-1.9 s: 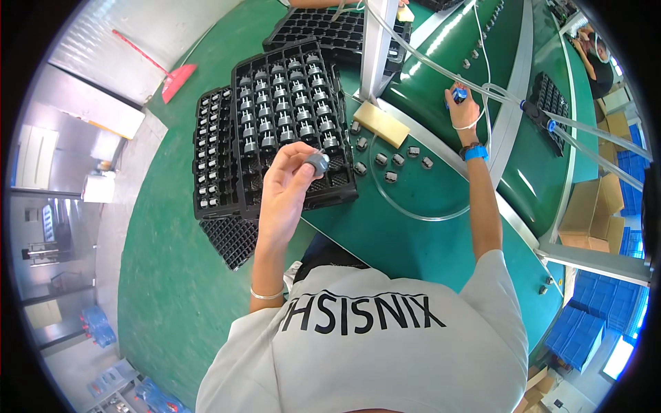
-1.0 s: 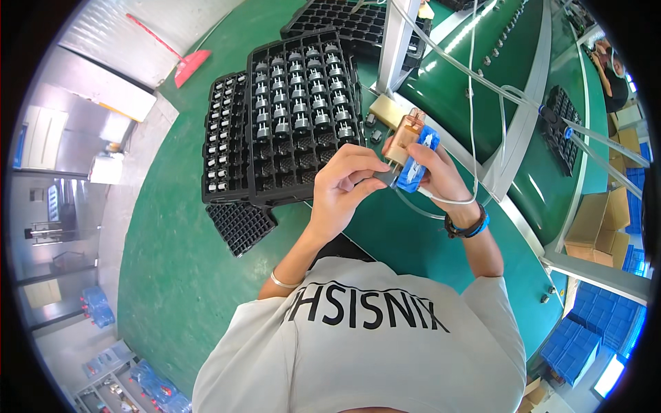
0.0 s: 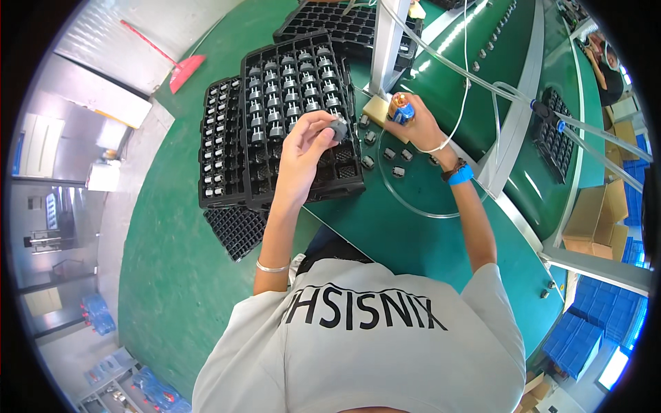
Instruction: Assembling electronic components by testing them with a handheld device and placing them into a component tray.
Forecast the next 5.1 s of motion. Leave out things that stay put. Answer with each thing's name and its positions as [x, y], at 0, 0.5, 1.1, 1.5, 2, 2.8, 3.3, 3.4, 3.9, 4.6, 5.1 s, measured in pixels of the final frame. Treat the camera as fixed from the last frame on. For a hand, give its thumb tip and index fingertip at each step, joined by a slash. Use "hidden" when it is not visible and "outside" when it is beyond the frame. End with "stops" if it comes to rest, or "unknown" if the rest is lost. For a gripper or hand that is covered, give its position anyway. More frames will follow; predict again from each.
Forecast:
blue and tan handheld tester: [403, 109] [468, 93] [411, 148] [417, 108] [450, 146] [385, 115] [388, 114] [385, 113] [374, 112] stops
black tray full of plugs: [554, 132] [554, 132] [554, 132] [554, 132] [554, 132] [554, 132] [554, 132] [554, 132] [554, 132] [548, 196] [512, 258]
gray two-pin plug: [338, 129] [329, 146] [389, 172] [402, 122] [434, 158] hidden hidden hidden hidden hidden hidden
left hand: [331, 130]/[334, 121] [321, 148]/[320, 133] [383, 181]/[383, 161] [352, 157]/[328, 129] [342, 170]/[334, 151] [356, 200]/[354, 184] [360, 210]/[362, 197] [359, 213]/[362, 201] [361, 220]/[366, 210] [449, 216]/[455, 215] [514, 217]/[520, 213]
right hand: [390, 122]/[399, 98] [456, 91]/[467, 84] [410, 137]/[387, 135] [410, 106]/[413, 105] [445, 138]/[439, 136] [392, 109]/[396, 102] [415, 124]/[410, 109] [413, 125]/[406, 109] [440, 146]/[440, 135] [548, 216]/[545, 212] [522, 287]/[519, 276]

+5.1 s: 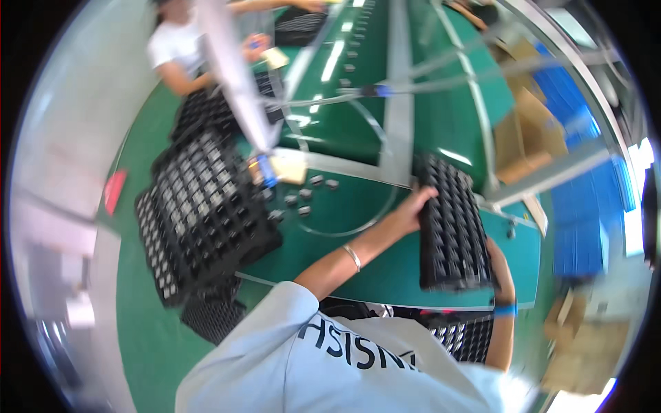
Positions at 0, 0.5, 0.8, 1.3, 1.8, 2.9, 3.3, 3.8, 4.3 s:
blue and tan handheld tester: [262, 170] [262, 170] [262, 170] [262, 170] [262, 170] [270, 165] [266, 153] [284, 168] [301, 150]
black tray full of plugs: [452, 225] [332, 242] [205, 205] [213, 197] [201, 200] stops
gray two-pin plug: hidden hidden hidden [309, 217] [254, 224] [254, 224] [255, 226] stops
gray two-pin plug: hidden hidden [307, 205] [292, 229] [238, 237] stops
gray two-pin plug: hidden hidden [289, 222] [276, 241] [224, 248] stops
gray two-pin plug: hidden hidden [262, 246] [247, 255] [210, 258] stops
gray two-pin plug: hidden hidden [245, 263] [231, 267] [197, 268] stops
gray two-pin plug: hidden hidden hidden [299, 201] [246, 211] stops
gray two-pin plug: hidden hidden [285, 195] [270, 214] [231, 222] stops
left hand: [437, 191]/[443, 184] [285, 239]/[275, 203] [160, 190]/[163, 183] [166, 179]/[157, 177] [129, 243]/[117, 220] [209, 231]/[207, 205] [248, 185]/[256, 169] [266, 176]/[242, 151] [257, 235]/[253, 227]
right hand: [487, 244]/[480, 236] [429, 228]/[418, 209] [263, 169]/[265, 152] [232, 178]/[223, 162] [180, 279]/[141, 253] [277, 172]/[273, 155] [285, 160]/[282, 148] [301, 154]/[267, 163] [304, 138]/[281, 150]

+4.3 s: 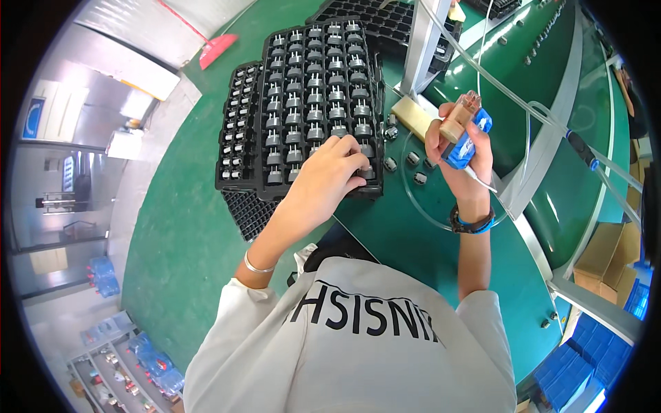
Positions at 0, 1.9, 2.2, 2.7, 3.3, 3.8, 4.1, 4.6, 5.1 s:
blue and tan handheld tester: [465, 130] [440, 160] [435, 169] [419, 169] [457, 176] [483, 178] [517, 174] [526, 178] [470, 181]
gray two-pin plug: [366, 172] [409, 189] [404, 194] [398, 190] [394, 198] [424, 204] [430, 205] [423, 206] [413, 208]
left hand: [360, 178]/[361, 168] [405, 198]/[411, 180] [402, 207]/[395, 178] [397, 204]/[391, 176] [393, 196]/[391, 182] [454, 206]/[456, 192] [445, 201]/[447, 196] [438, 199]/[438, 194] [410, 217]/[413, 192]
right hand: [477, 123]/[440, 113] [446, 143]/[415, 140] [442, 155]/[411, 152] [439, 144]/[406, 152] [487, 151]/[444, 163] [501, 158]/[471, 154] [530, 156]/[499, 148] [534, 159]/[504, 150] [489, 158]/[453, 156]

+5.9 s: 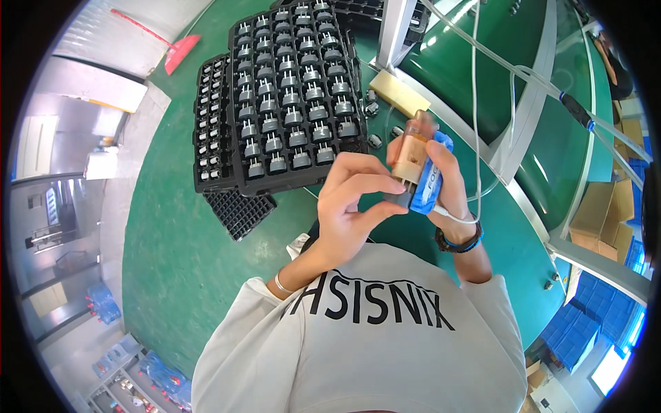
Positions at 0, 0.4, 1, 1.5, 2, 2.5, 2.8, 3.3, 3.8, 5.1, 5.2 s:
blue and tan handheld tester: [422, 162] [446, 107] [414, 89] [464, 72] [467, 76] [413, 135] [416, 145] [414, 87] stops
gray two-pin plug: [401, 197] [419, 114] hidden hidden hidden [496, 61] stops
gray two-pin plug: [325, 155] [325, 155] [329, 154] [317, 158] [362, 158] [390, 167] [383, 169] hidden hidden hidden hidden
gray two-pin plug: [302, 160] [302, 160] [302, 160] [302, 160] [302, 160] [302, 160] [302, 160] [300, 159] [301, 159] [338, 186] [341, 186]
left hand: [401, 205]/[396, 183] [351, 170]/[336, 147] [321, 160]/[320, 148] [309, 158]/[319, 145] [357, 166]/[355, 145] [386, 182]/[385, 156] [378, 179]/[368, 155] [300, 165]/[300, 153] [290, 155]/[298, 146] [323, 180]/[336, 174] [325, 180]/[338, 174]
right hand: [435, 134]/[394, 144] [445, 104]/[434, 89] [398, 110]/[415, 75] [452, 68]/[460, 62] [458, 71]/[460, 71] [419, 118]/[388, 120] [417, 132]/[397, 116] [403, 98]/[413, 78] [394, 98]/[412, 73] [402, 92]/[411, 80] [402, 92]/[410, 79]

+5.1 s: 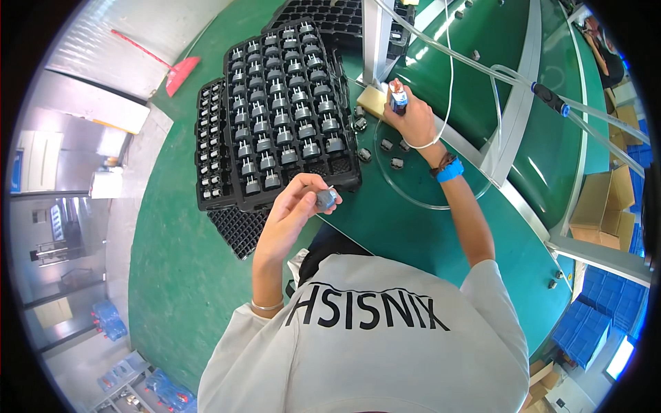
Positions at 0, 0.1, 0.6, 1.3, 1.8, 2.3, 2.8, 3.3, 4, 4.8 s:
blue and tan handheld tester: [398, 97] [398, 97] [471, 77] [398, 151] [420, 104] [399, 99] [458, 80] [445, 89] [413, 117] [403, 95]
gray two-pin plug: [326, 198] [329, 198] [327, 197] [371, 181] [395, 114] hidden hidden hidden [469, 50] [469, 50]
gray two-pin plug: [273, 181] [273, 181] [273, 181] [273, 181] [273, 181] [270, 179] [269, 184] [351, 179] [385, 130] hidden
left hand: [313, 194]/[325, 188] [315, 194]/[327, 188] [324, 205]/[322, 186] [371, 195]/[369, 173] [288, 181]/[281, 168] [264, 187]/[262, 177] [261, 187]/[265, 172] [350, 192]/[344, 170] [311, 181]/[300, 162] [235, 190]/[240, 184]
right hand: [388, 105]/[396, 93] [388, 105]/[396, 92] [460, 74]/[470, 65] [402, 135]/[373, 134] [411, 112]/[406, 98] [387, 110]/[399, 90] [445, 76]/[455, 72] [438, 86]/[437, 80] [409, 118]/[402, 105] [390, 103]/[401, 84]

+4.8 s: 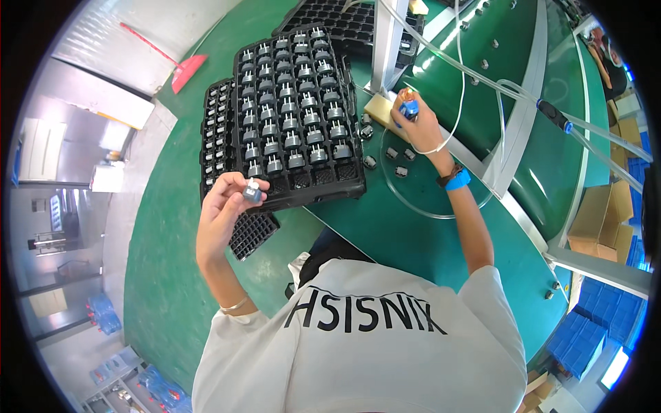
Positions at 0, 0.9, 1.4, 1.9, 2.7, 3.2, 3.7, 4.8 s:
blue and tan handheld tester: [409, 105] [397, 141] [397, 164] [421, 110] [419, 100] [476, 86] [384, 153] [403, 108]
gray two-pin plug: [252, 192] [356, 182] [370, 193] hidden hidden hidden [463, 82] [463, 82]
gray two-pin plug: [342, 151] [342, 151] [342, 151] [342, 151] [329, 177] [319, 192] [361, 188] hidden
left hand: [242, 193]/[247, 187] [352, 188]/[349, 165] [369, 203]/[364, 181] [331, 165]/[325, 149] [316, 177]/[322, 165] [312, 196]/[312, 177] [357, 198]/[352, 176] [318, 165]/[317, 153]
right hand: [396, 112]/[408, 94] [407, 123]/[380, 117] [396, 155]/[374, 148] [412, 113]/[413, 99] [408, 102]/[417, 91] [466, 82]/[477, 74] [385, 141]/[362, 138] [390, 120]/[403, 95]

